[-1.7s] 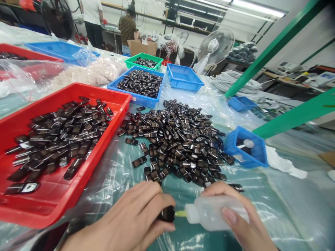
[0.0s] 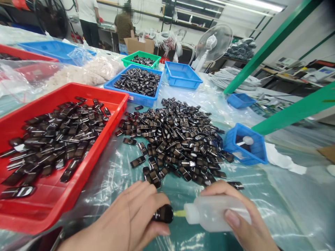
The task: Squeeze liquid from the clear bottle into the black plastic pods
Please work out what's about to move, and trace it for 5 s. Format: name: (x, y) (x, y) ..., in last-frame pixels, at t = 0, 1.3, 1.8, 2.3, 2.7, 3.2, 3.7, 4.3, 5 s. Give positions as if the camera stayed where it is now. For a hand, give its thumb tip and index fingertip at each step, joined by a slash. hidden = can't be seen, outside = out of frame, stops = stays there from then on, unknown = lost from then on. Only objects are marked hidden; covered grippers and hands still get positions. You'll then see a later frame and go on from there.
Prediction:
clear squeeze bottle with yellow nozzle: (217, 213) hidden hidden hidden (213, 209) (185, 185) stops
black plastic pod: (163, 213) (161, 204) (159, 201) (160, 203) (159, 200) (156, 199) (156, 200) (164, 224) hidden
left hand: (169, 225)/(168, 209) (165, 214)/(165, 196) (166, 212)/(164, 194) (166, 214)/(165, 197) (161, 210)/(164, 191) (165, 208)/(163, 188) (160, 208)/(163, 188) (167, 246)/(169, 214) (127, 163)/(128, 141)

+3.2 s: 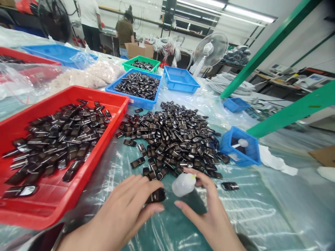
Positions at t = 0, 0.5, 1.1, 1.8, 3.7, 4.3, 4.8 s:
black plastic pod: (156, 196) (157, 197) (164, 218) hidden hidden hidden hidden
left hand: (165, 204)/(163, 187) (160, 204)/(163, 186) (167, 237)/(169, 210) (129, 163)/(130, 142) (166, 215)/(171, 198) (166, 225)/(171, 205) (168, 221)/(170, 197)
right hand: (185, 196)/(189, 177) (163, 211)/(151, 207) (173, 220)/(177, 219) (200, 191)/(206, 177) unknown

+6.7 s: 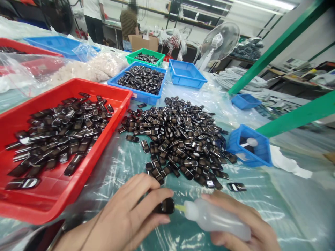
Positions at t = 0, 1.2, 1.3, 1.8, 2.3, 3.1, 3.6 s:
clear squeeze bottle with yellow nozzle: (217, 218) (184, 180) (184, 180) (184, 180) (184, 180) (184, 180) (187, 184)
black plastic pod: (165, 206) (147, 173) (147, 173) (151, 200) (152, 204) hidden hidden
left hand: (166, 213)/(172, 194) (142, 174)/(153, 166) (143, 174)/(154, 168) (151, 208)/(163, 189) (154, 216)/(164, 192) (136, 164)/(133, 143) (154, 174)/(156, 169)
right hand: (208, 232)/(201, 201) (153, 184)/(147, 187) (154, 182)/(147, 186) (165, 191)/(161, 196) (162, 201)/(162, 204) (240, 181)/(241, 170) (184, 186)/(185, 172)

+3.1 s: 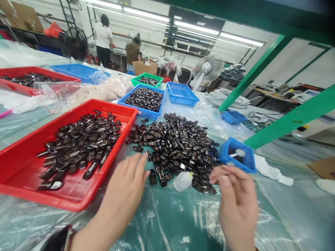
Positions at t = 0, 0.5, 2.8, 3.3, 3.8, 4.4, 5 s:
clear squeeze bottle with yellow nozzle: (183, 181) (184, 184) (204, 209) (202, 206) (202, 203) (206, 208) (202, 200)
black plastic pod: hidden (155, 177) (164, 199) (163, 201) (164, 195) (164, 199) (163, 193)
left hand: (145, 167)/(142, 151) (158, 178)/(159, 174) (164, 202)/(172, 192) (164, 206)/(171, 194) (160, 197)/(170, 184) (160, 203)/(171, 191) (157, 195)/(168, 184)
right hand: (219, 176)/(220, 169) (183, 188)/(183, 177) (204, 217)/(193, 199) (202, 215)/(193, 198) (202, 214)/(194, 195) (204, 218)/(194, 196) (204, 204)/(194, 192)

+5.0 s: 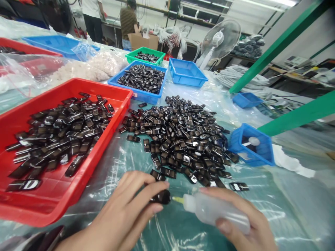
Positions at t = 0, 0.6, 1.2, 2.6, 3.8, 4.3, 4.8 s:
clear squeeze bottle with yellow nozzle: (216, 211) (186, 177) (186, 177) (186, 177) (191, 180) (209, 192) (223, 210)
black plastic pod: (162, 197) (136, 165) (139, 169) (157, 209) hidden hidden hidden
black plastic pod: hidden hidden hidden hidden (158, 178) (148, 197) (156, 183)
left hand: (155, 199)/(169, 186) (137, 169)/(144, 158) (139, 174)/(148, 161) (153, 216)/(170, 199) (158, 180)/(166, 178) (159, 192)/(150, 206) (155, 188)/(165, 179)
right hand: (217, 215)/(202, 194) (193, 190)/(201, 182) (154, 192)/(148, 194) (166, 209)/(165, 193) (188, 182)/(191, 170) (200, 193)/(193, 172) (211, 210)/(207, 191)

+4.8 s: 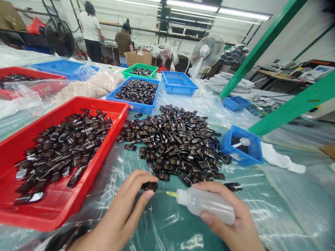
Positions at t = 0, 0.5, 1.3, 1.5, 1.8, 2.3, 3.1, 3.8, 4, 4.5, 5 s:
clear squeeze bottle with yellow nozzle: (206, 205) (205, 206) (203, 211) (203, 211) (202, 210) (202, 211) (206, 206) (206, 207) (207, 208) (205, 207) (205, 205)
black plastic pod: (150, 186) (151, 192) (156, 208) (157, 210) (157, 210) (154, 206) (159, 194) (160, 198) stops
left hand: (149, 191)/(158, 182) (149, 197)/(159, 188) (157, 216)/(164, 202) (158, 216)/(165, 202) (156, 216)/(164, 203) (159, 213)/(164, 193) (146, 194)/(159, 184) (147, 198)/(161, 188) (145, 197)/(161, 187) (147, 200)/(161, 189) (149, 200)/(159, 190)
right hand: (197, 206)/(195, 190) (194, 211)/(193, 193) (203, 222)/(193, 200) (204, 221)/(193, 198) (203, 220)/(194, 199) (199, 224)/(191, 197) (196, 217)/(192, 193) (205, 220)/(197, 194) (206, 220)/(197, 194) (200, 215)/(195, 194) (201, 211)/(194, 191)

